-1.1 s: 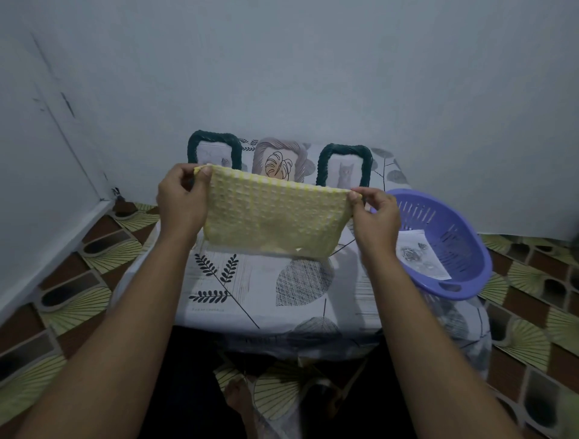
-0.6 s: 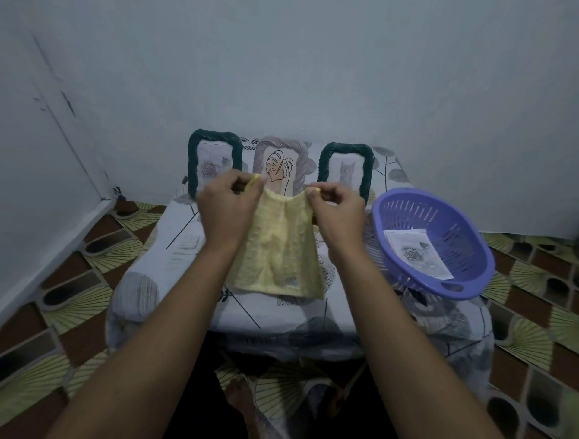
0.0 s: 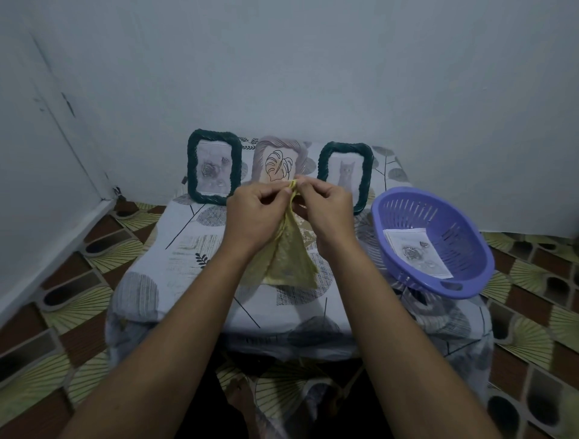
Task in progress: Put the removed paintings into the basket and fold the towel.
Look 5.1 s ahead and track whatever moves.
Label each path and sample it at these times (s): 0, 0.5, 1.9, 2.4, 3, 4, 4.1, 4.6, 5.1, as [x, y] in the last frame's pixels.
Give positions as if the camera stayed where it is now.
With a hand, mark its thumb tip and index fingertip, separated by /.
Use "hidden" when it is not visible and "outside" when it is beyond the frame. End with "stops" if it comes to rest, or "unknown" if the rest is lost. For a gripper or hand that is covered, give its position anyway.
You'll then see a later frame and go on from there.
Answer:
yellow checked towel: [283, 246] [276, 235] [274, 224] [280, 249] [271, 223] [274, 247] [278, 245] [287, 224] [284, 222]
left hand: [292, 187]/[293, 181] [268, 185]/[274, 183] [234, 185]/[238, 171] [279, 196]/[283, 196] [248, 174]/[250, 176] [277, 200]/[279, 194] [279, 213]/[275, 190] [260, 203]/[255, 200] [265, 224]/[259, 215]
right hand: [301, 179]/[292, 179] [338, 170]/[308, 162] [298, 191]/[314, 170] [287, 204]/[301, 177] [306, 237]/[301, 233] [292, 210]/[287, 210] [297, 207]/[290, 210] [311, 191]/[306, 194] [312, 214]/[303, 213]

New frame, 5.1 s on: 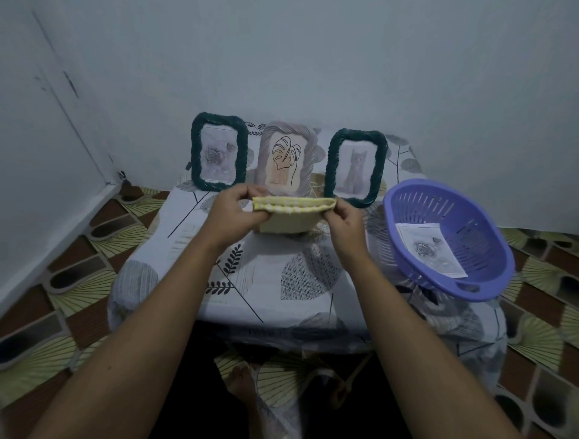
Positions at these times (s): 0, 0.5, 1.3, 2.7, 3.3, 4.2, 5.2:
yellow checked towel: [291, 214] [290, 254] [290, 249] [290, 253] [254, 257] [186, 230] [178, 228]
left hand: [270, 215]/[265, 206] [269, 256]/[273, 254] [269, 227]/[257, 236] [283, 250]/[271, 236] [245, 237]/[246, 242] [171, 221]/[155, 209] [205, 223]/[198, 206]
right hand: [321, 206]/[312, 205] [317, 247]/[314, 258] [316, 231]/[320, 240] [302, 242]/[312, 234] [263, 232]/[264, 219] [251, 241]/[257, 222] [250, 242]/[256, 223]

